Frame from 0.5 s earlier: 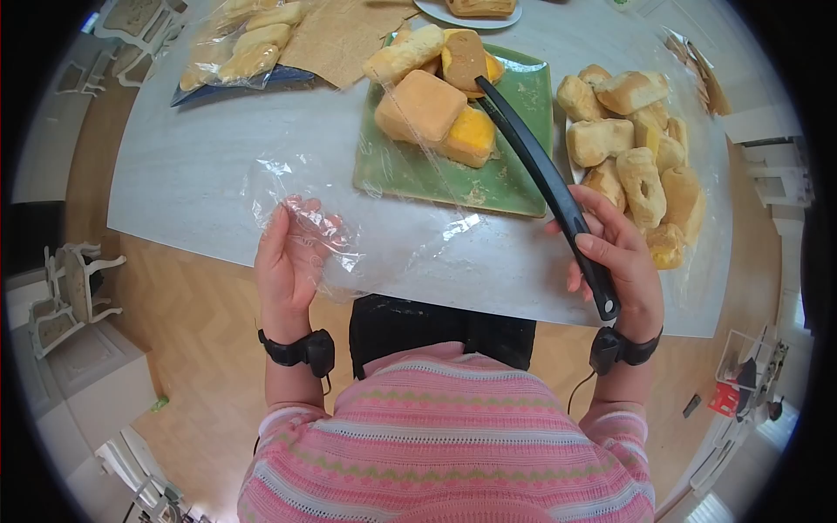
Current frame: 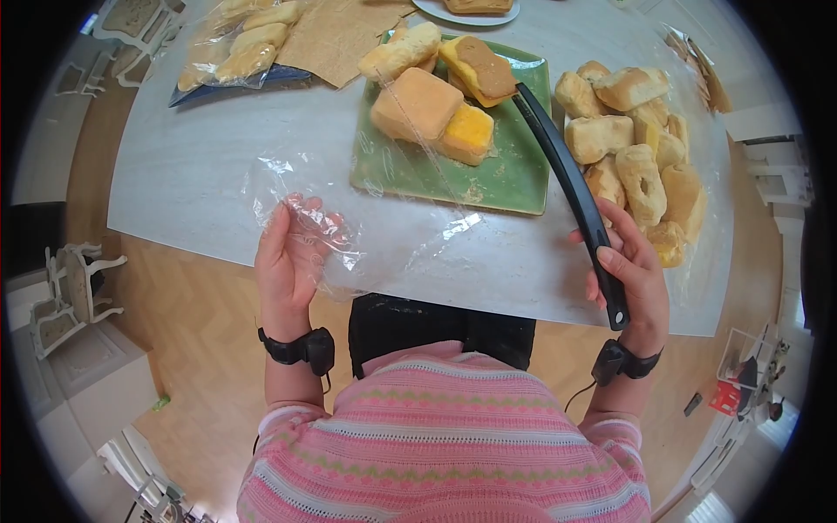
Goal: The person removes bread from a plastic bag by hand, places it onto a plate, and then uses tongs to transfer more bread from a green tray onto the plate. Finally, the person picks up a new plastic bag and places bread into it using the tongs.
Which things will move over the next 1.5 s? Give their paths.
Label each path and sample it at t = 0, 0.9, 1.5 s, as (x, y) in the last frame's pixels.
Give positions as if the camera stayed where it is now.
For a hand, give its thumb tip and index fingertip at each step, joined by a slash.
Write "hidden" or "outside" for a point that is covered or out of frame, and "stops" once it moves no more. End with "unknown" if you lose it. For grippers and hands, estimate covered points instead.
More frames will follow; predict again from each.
black plastic tongs: (578, 194) (554, 190) (554, 195)
yellow bread with brown top: (479, 69) (483, 70) (496, 78)
right hand: (602, 252)/(596, 204) (571, 241)/(558, 215) (566, 241)/(553, 219)

